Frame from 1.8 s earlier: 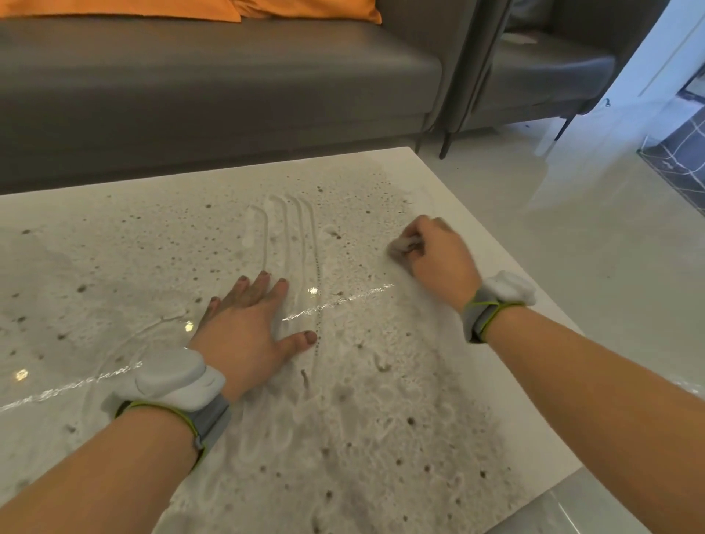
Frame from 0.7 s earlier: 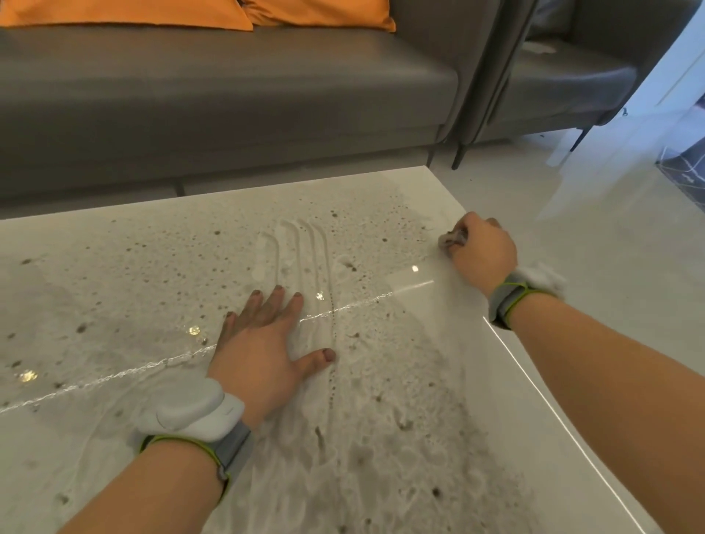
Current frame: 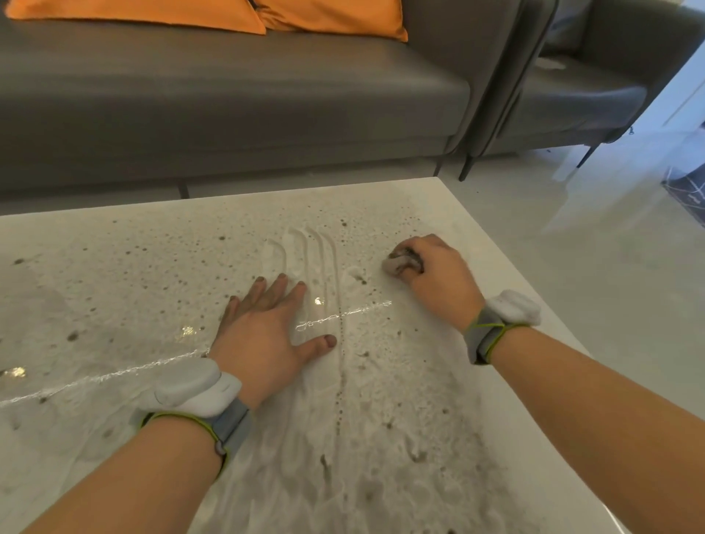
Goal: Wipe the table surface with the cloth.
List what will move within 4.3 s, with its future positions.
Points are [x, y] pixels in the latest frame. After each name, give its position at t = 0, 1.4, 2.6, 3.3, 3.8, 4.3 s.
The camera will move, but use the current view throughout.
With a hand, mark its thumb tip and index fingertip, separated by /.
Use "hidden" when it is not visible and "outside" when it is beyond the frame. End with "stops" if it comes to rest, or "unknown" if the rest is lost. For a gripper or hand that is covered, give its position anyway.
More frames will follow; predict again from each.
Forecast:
small gray cloth: [400, 263] [433, 207] [359, 191] [384, 172] [423, 229] [575, 500]
left hand: [333, 334]/[301, 275] [331, 297]/[298, 247] [333, 273]/[294, 228] [333, 274]/[295, 227] [320, 304]/[292, 259] outside/[265, 480]
right hand: [403, 264]/[397, 250] [441, 208]/[440, 206] [363, 193]/[358, 190] [394, 174]/[391, 173] [421, 228]/[419, 222] [589, 507]/[571, 489]

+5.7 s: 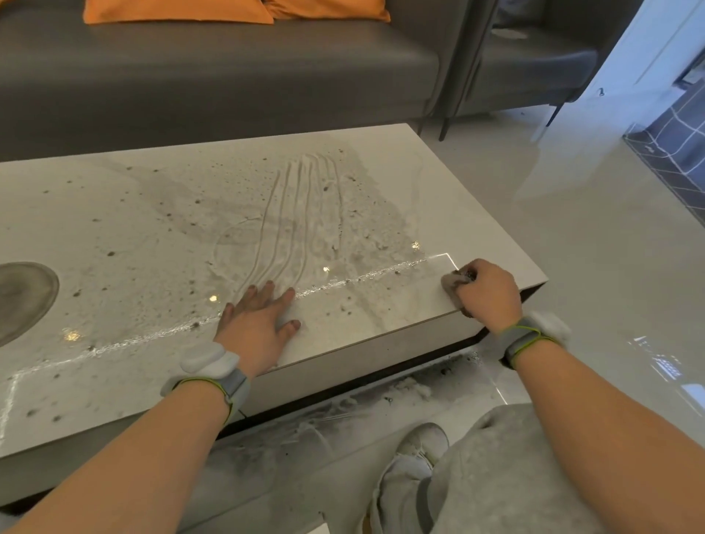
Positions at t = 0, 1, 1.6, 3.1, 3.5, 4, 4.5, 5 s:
small gray cloth: [455, 284] [439, 252] [393, 244] [354, 227] [392, 206] [397, 195] [390, 187] [386, 207]
left hand: [296, 317]/[289, 285] [297, 315]/[289, 281] [289, 279]/[272, 249] [300, 250]/[270, 213] [302, 247]/[263, 213] stops
right hand: [463, 280]/[462, 272] [447, 253]/[448, 246] [397, 246]/[394, 239] [364, 230]/[351, 221] [395, 205]/[395, 200] [401, 193]/[403, 190] [396, 186]/[397, 181] [389, 208]/[385, 202]

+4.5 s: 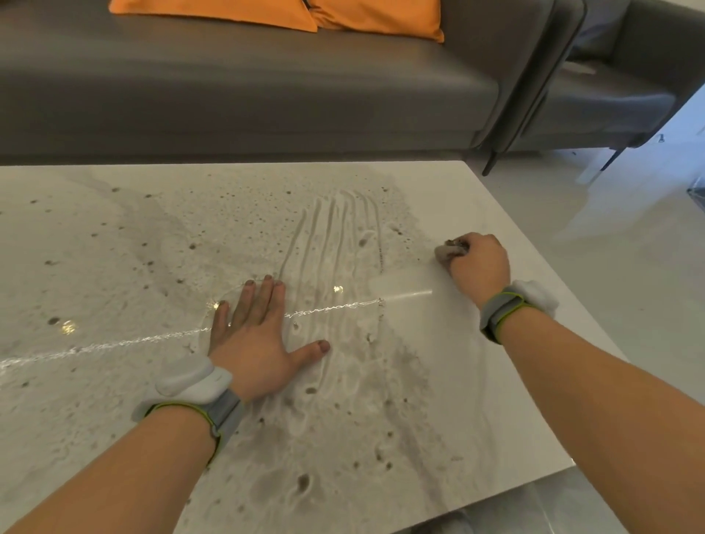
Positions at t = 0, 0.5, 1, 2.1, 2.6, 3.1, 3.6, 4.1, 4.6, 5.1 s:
small gray cloth: [449, 252] [445, 283] [437, 243] [402, 221] [412, 209] [405, 196] [394, 184] [381, 179] [357, 170] [346, 162]
left hand: [325, 337]/[277, 275] [325, 338]/[277, 275] [324, 336]/[276, 273] [302, 272]/[269, 224] [292, 258]/[269, 218] [295, 244]/[269, 205] [297, 241]/[270, 201] [296, 227]/[266, 191] stops
right hand: [459, 253]/[459, 244] [450, 286]/[443, 275] [453, 239]/[453, 230] [410, 222]/[405, 211] [419, 208]/[419, 201] [414, 197]/[414, 189] [400, 184]/[400, 179] [386, 178]/[384, 172] [361, 169]/[360, 163] [351, 163]/[346, 155]

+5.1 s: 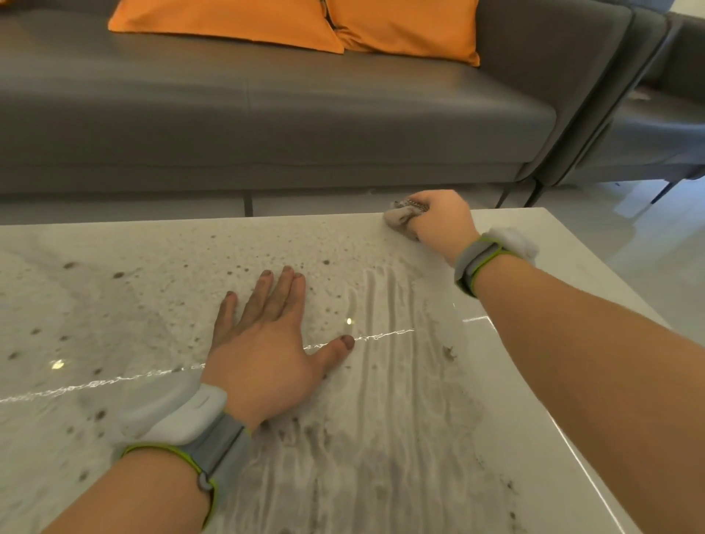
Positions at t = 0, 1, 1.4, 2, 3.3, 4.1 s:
small gray cloth: [402, 215] outside outside outside outside outside
left hand: [347, 328]/[296, 260] outside/[286, 514] outside outside outside outside
right hand: [410, 217]/[401, 205] outside/[651, 521] outside outside outside outside

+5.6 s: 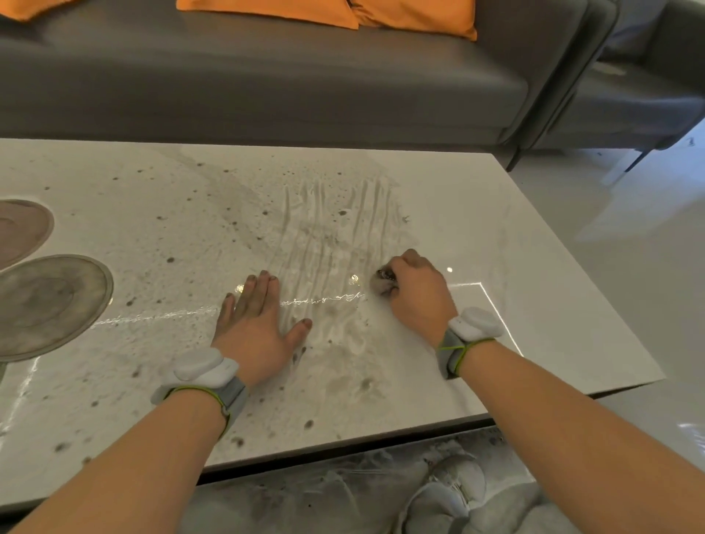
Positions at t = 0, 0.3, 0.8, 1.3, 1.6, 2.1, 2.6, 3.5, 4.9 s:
small gray cloth: [382, 281] [412, 284] [408, 299] [429, 254] [418, 253] [423, 242] [413, 242] [377, 248] [352, 223]
left hand: [305, 315]/[271, 272] [305, 313]/[270, 270] [305, 313]/[269, 270] [304, 312]/[269, 268] [303, 312]/[267, 267] [304, 312]/[268, 267] [304, 312]/[269, 268] [306, 264]/[284, 228] [306, 263]/[283, 226]
right hand: [400, 283]/[391, 268] [432, 292]/[429, 273] [418, 302]/[420, 282] [446, 251]/[450, 237] [439, 261]/[434, 250] [436, 242]/[438, 232] [416, 243]/[423, 233] [382, 250]/[376, 236] [356, 227]/[349, 215]

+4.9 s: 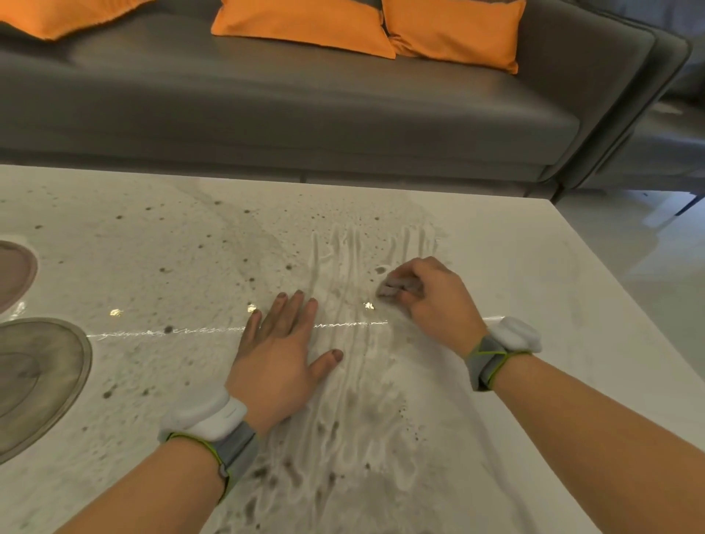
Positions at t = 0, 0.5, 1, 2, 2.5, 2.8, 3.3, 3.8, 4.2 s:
small gray cloth: [395, 288] [393, 278] [397, 257] [405, 231] [402, 216] [390, 212] [376, 206] [374, 201] [368, 184]
left hand: [338, 344]/[312, 289] [325, 296]/[290, 253] [327, 297]/[291, 250] [330, 276]/[295, 231] [331, 276]/[296, 230] [331, 273]/[298, 228] [334, 266]/[300, 220] stops
right hand: [400, 294]/[391, 278] [399, 284]/[390, 268] [403, 261]/[393, 245] [409, 235]/[404, 222] [403, 220]/[399, 206] [389, 214]/[387, 203] [377, 208]/[374, 197] [374, 204]/[371, 192] [367, 181]/[372, 175]

